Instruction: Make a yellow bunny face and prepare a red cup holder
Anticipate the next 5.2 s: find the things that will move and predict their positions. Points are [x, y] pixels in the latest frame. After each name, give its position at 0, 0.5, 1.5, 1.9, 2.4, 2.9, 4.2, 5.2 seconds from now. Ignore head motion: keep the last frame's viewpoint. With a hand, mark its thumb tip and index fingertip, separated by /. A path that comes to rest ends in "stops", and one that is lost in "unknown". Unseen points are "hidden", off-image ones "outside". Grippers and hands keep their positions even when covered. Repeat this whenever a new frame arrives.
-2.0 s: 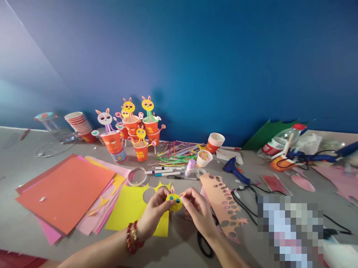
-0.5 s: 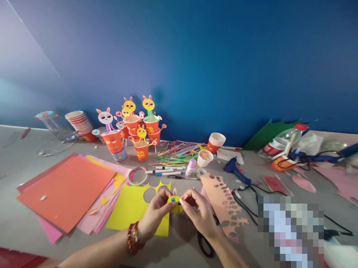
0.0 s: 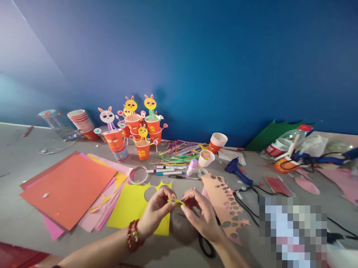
yellow paper bunny face: [176, 202] [177, 209] [178, 212] [178, 212] [177, 212] [175, 204] [177, 206] [173, 199]
left hand: [175, 202]/[172, 201] [173, 210]/[172, 210] [174, 212]/[175, 216] [174, 213]/[174, 214] [175, 212]/[173, 212] [175, 200]/[170, 200] [177, 203]/[172, 203] [174, 197]/[168, 196]
right hand: [183, 204]/[183, 204] [189, 218]/[186, 217] [194, 219]/[185, 218] [192, 219]/[185, 221] [188, 217]/[185, 214] [181, 200]/[182, 202] [182, 199]/[185, 204] [179, 201]/[183, 207]

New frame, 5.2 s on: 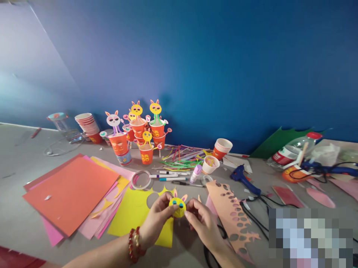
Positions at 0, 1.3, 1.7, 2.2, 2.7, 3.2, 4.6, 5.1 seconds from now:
yellow paper bunny face: [177, 207] [179, 205] [178, 210] [178, 212] [179, 212] [181, 216] [182, 219] [183, 220]
left hand: [178, 204]/[173, 204] [171, 196]/[172, 197] [173, 205]/[174, 202] [173, 205]/[173, 206] [174, 206]/[173, 209] [174, 217]/[177, 218] [178, 227]/[185, 229] [179, 227]/[184, 228]
right hand: [183, 209]/[188, 216] [186, 208]/[189, 212] [186, 212]/[187, 218] [186, 214]/[188, 220] [187, 214]/[189, 222] [191, 222]/[186, 222] [188, 232]/[185, 232] [190, 232]/[185, 235]

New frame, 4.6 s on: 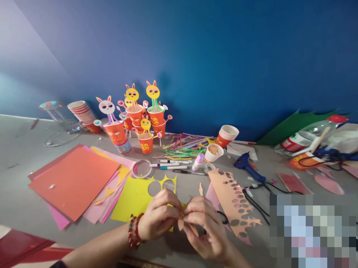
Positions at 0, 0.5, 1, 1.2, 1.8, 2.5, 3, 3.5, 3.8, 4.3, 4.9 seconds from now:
left hand: [178, 218]/[185, 220] [179, 218]/[184, 219] [179, 218]/[183, 220] [179, 217]/[184, 217] [180, 224]/[184, 220] [177, 220]/[184, 219] [174, 207]/[176, 194] [173, 211]/[177, 202] [176, 215]/[180, 217] [176, 216]/[182, 220] [178, 218]/[183, 220]
right hand: [189, 222]/[186, 224] [190, 222]/[185, 225] [191, 222]/[185, 225] [190, 221]/[185, 225] [193, 223]/[185, 225] [192, 222]/[184, 225] [195, 224]/[185, 223] [195, 223]/[187, 223] [194, 220]/[188, 222] [189, 218]/[190, 225] [184, 224]/[190, 218]

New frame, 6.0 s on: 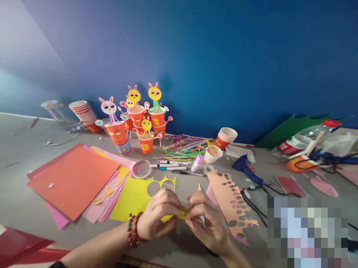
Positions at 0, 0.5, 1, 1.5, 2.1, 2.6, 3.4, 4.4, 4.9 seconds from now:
yellow paper bunny face: [182, 213] [183, 209] [186, 207] [184, 197] [184, 196] [187, 194] stops
left hand: [178, 218]/[185, 216] [179, 221]/[186, 220] [176, 203]/[178, 206] [173, 189]/[170, 190] [175, 188]/[171, 191] [172, 183]/[169, 192] [179, 193]/[174, 195] [188, 186]/[185, 187] [186, 183]/[184, 187]
right hand: [188, 217]/[187, 220] [189, 224]/[187, 219] [204, 198]/[196, 185] [189, 195]/[192, 202] [190, 195]/[192, 200] [192, 193]/[194, 197] stops

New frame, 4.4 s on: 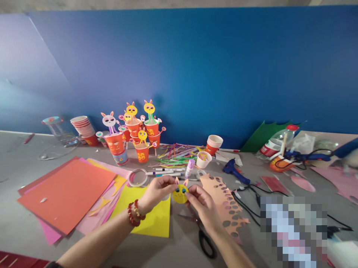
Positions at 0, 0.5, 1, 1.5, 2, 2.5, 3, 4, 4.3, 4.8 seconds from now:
yellow paper bunny face: [181, 194] [180, 193] [182, 188] [180, 186] [181, 184] [185, 181] [186, 179] [159, 171] [163, 171] [156, 183]
left hand: [180, 185]/[178, 188] [179, 183]/[177, 188] [179, 186]/[175, 190] [177, 185]/[174, 189] [177, 184]/[175, 189] [180, 207]/[179, 204] [183, 219]/[177, 223] [160, 176]/[155, 183] [165, 174]/[159, 184] [152, 186]/[149, 190]
right hand: [186, 191]/[188, 197] [185, 190]/[188, 197] [193, 183]/[190, 187] [193, 186]/[200, 199] [184, 191]/[189, 200] [188, 186]/[191, 196] [189, 186]/[191, 195] [180, 193]/[183, 202] stops

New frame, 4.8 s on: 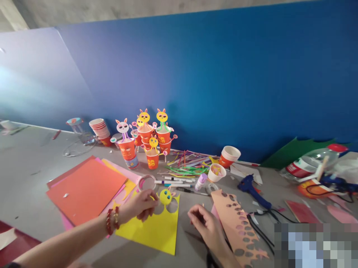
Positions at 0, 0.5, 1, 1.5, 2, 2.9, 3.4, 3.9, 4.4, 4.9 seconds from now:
yellow paper bunny face: [166, 197] [166, 197] [158, 198] [161, 196] [179, 205] [186, 197] [185, 198] [187, 206] [171, 186] [170, 186]
left hand: [160, 200]/[156, 202] [159, 198]/[161, 200] [156, 205]/[160, 190] [161, 203]/[164, 185] [180, 215]/[176, 190] [186, 211]/[185, 215] [186, 208]/[185, 216] [174, 207]/[170, 206] [167, 184]/[165, 189] [165, 182]/[164, 184]
right hand: [188, 213]/[191, 220] [187, 213]/[186, 214] [182, 219]/[184, 226] [182, 216]/[184, 222] [184, 216]/[183, 224] [193, 203]/[194, 214] [191, 204]/[193, 216] [194, 204]/[198, 218] [189, 205]/[191, 216] [188, 208]/[190, 217]

